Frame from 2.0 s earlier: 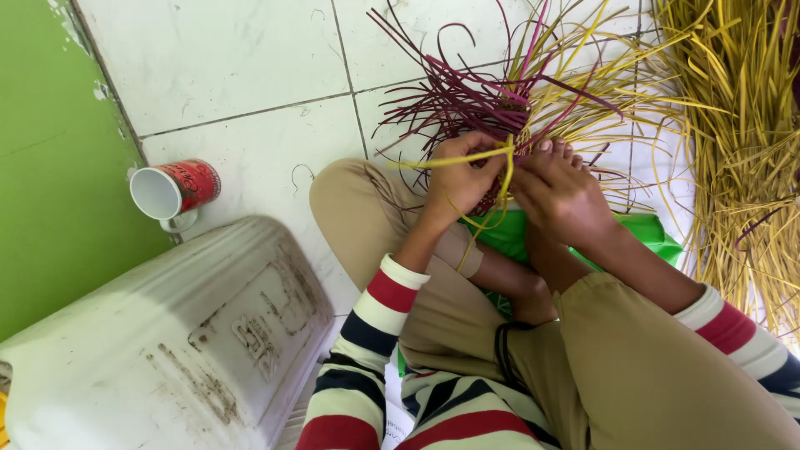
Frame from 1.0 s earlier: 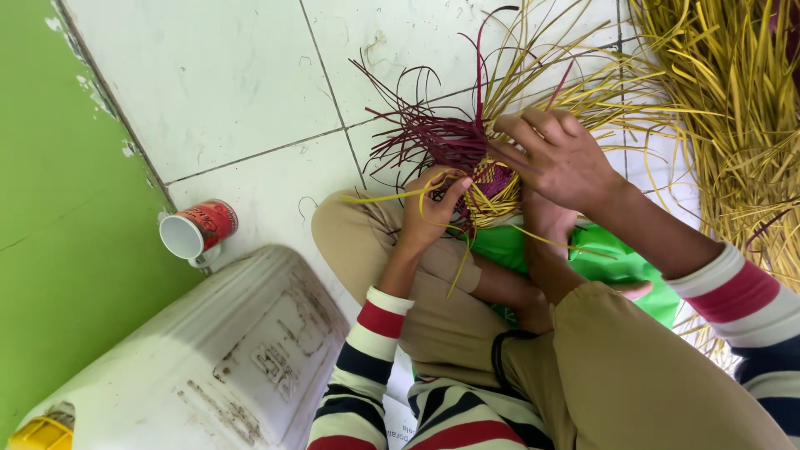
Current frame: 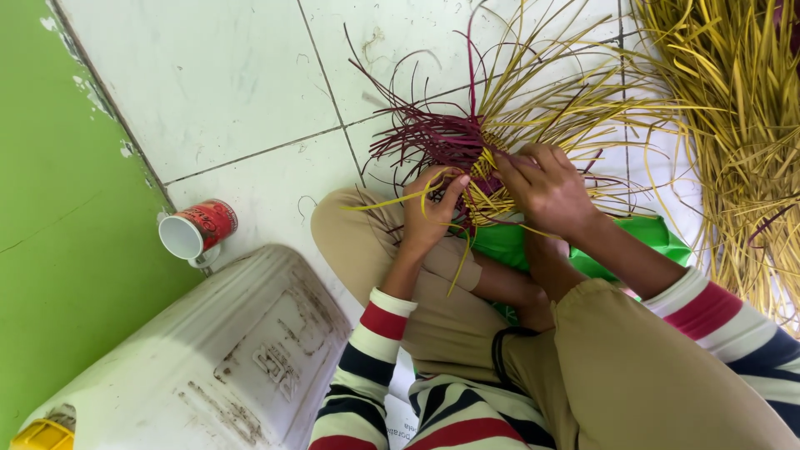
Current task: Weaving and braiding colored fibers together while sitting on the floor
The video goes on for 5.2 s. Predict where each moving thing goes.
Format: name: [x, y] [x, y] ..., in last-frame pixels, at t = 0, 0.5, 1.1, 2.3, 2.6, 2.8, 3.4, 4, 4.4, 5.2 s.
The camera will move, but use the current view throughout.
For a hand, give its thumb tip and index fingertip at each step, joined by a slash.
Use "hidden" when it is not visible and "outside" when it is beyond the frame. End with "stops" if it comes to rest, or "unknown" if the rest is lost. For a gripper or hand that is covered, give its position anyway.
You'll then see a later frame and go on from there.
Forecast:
maroon and yellow woven fiber piece: [478, 169] [482, 169] [486, 167] [479, 176] [481, 178] [481, 179] [487, 182] [480, 192] stops
left hand: [467, 172]/[464, 170] [474, 179]/[466, 179] [475, 181]/[470, 179] [423, 2]/[386, 2] outside/[270, 6] [451, 187]/[432, 199] [491, 187]/[480, 191] [411, 227]/[403, 215] [392, 246]/[382, 233] [593, 288]/[604, 266]
right hand: [501, 170]/[496, 161] [504, 164]/[514, 150] [630, 160]/[635, 149] [482, 205]/[505, 206] [490, 217]/[508, 203] [490, 216]/[505, 195] outside outside outside [639, 272]/[632, 263]

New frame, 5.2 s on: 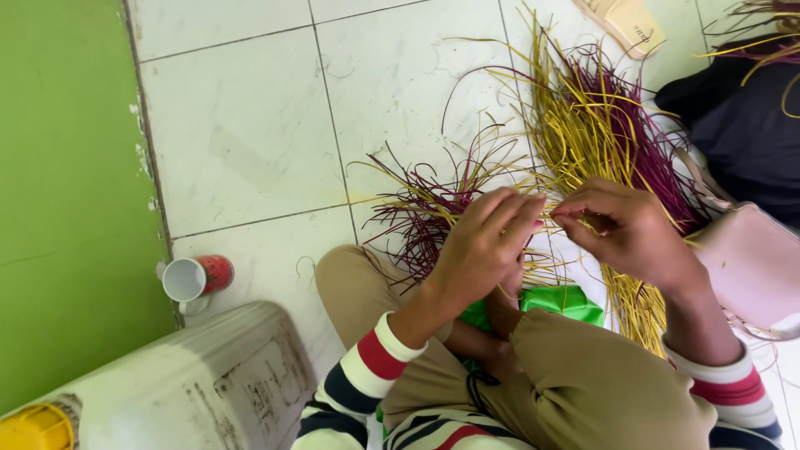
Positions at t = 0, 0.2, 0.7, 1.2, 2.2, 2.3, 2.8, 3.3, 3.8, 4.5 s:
single yellow fiber strand: [550, 211] [539, 217] [471, 245] [478, 250] [452, 236] [453, 236] hidden hidden hidden hidden
left hand: [539, 220]/[542, 201] [488, 232]/[487, 227] [463, 249]/[462, 249] [465, 256]/[467, 256] [453, 228]/[454, 231] [454, 228]/[455, 230] [460, 223]/[459, 224] [463, 229]/[462, 229] stops
right hand: [559, 223]/[555, 217] [557, 217]/[556, 215] [476, 248]/[469, 243] [523, 237]/[510, 229] [464, 243]/[471, 240] [469, 234]/[473, 234] [465, 229]/[457, 228] [473, 229]/[481, 229] [461, 260]/[466, 262] [477, 241]/[476, 242]

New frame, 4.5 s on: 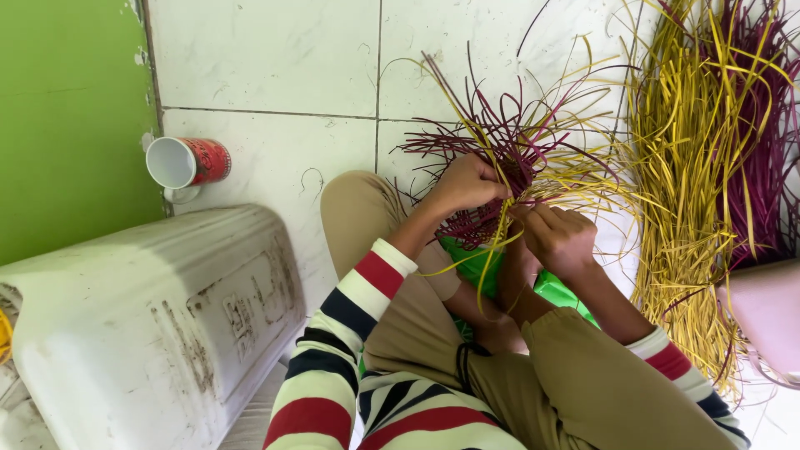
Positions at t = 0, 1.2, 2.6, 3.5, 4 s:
right hand: [525, 218]/[522, 217] [520, 193]/[523, 184] [514, 198]/[513, 199] [512, 197]/[511, 192] [519, 208]/[515, 213]

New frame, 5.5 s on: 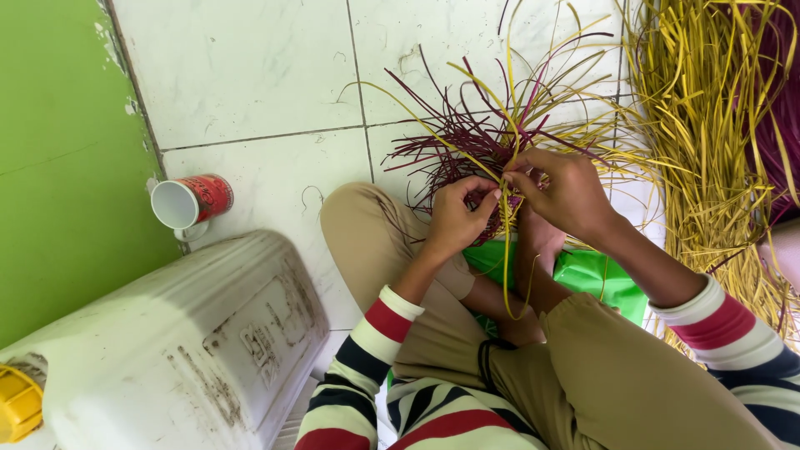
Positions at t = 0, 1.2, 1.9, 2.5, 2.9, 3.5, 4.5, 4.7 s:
maroon and yellow woven fiber piece: [499, 177] [496, 175] [500, 175] [503, 179] [494, 205] [505, 206] [499, 209] [499, 208]
left hand: [497, 190]/[501, 189] [500, 187]/[499, 185] [498, 190]/[497, 187] [497, 189]/[488, 191] [502, 217]/[496, 225] [505, 228]/[504, 208] [497, 226]/[499, 226] [497, 228]/[496, 226]
right hand: [510, 176]/[512, 168] [509, 180]/[505, 176] [510, 203]/[513, 201] [508, 211]/[505, 210] [514, 208]/[520, 202] [453, 267]/[461, 267] [499, 227]/[496, 220] [497, 223]/[495, 218]

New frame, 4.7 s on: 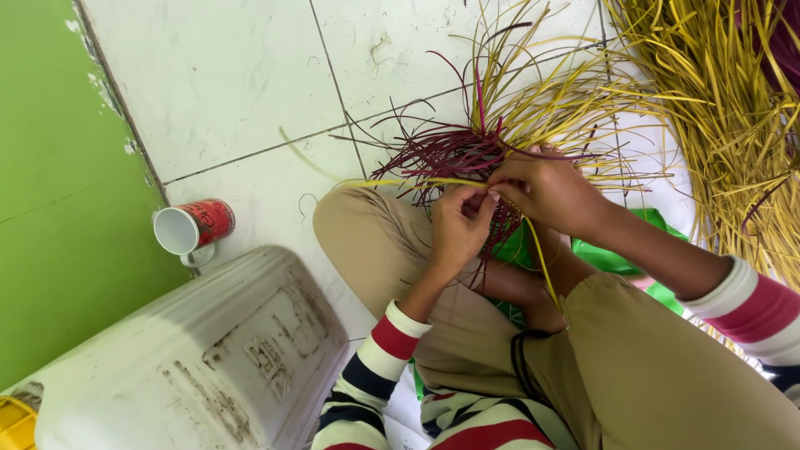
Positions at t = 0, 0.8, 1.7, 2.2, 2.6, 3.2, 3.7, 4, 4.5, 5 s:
left hand: [492, 195]/[491, 194] [485, 184]/[485, 184] [488, 180]/[489, 181] [492, 181]/[495, 179] [490, 182]/[494, 177] [487, 178]/[487, 176] [486, 175]/[485, 177] [493, 176]/[493, 182] [494, 180]/[496, 179] [497, 173]/[497, 178]
right hand: [491, 190]/[489, 185] [501, 198]/[507, 191] [504, 197]/[506, 190] [497, 176]/[500, 177] [494, 174]/[489, 177] [494, 176]/[494, 167] [506, 195]/[503, 193] [518, 202]/[518, 193] [510, 181]/[507, 181] [510, 167]/[512, 190]

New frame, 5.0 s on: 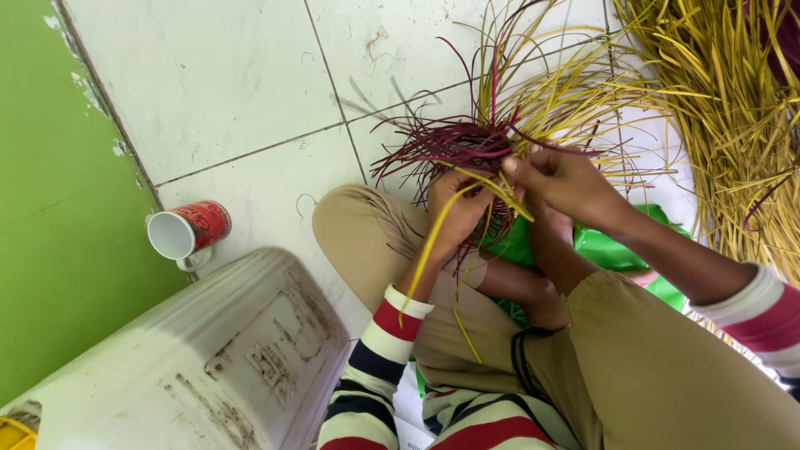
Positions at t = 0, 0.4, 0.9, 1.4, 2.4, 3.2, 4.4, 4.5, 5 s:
left hand: [498, 175]/[497, 180] [500, 177]/[493, 174] [508, 182]/[496, 176] [490, 184]/[492, 181] [502, 181]/[504, 174] [507, 188]/[513, 151] [491, 178]/[493, 183] stops
right hand: [511, 169]/[513, 192] outside/[590, 184] [509, 193]/[504, 184] [508, 187]/[489, 176] [502, 184]/[500, 168] [565, 198]/[595, 146] [500, 179]/[501, 175] [500, 177]/[500, 175] [502, 184]/[505, 180]

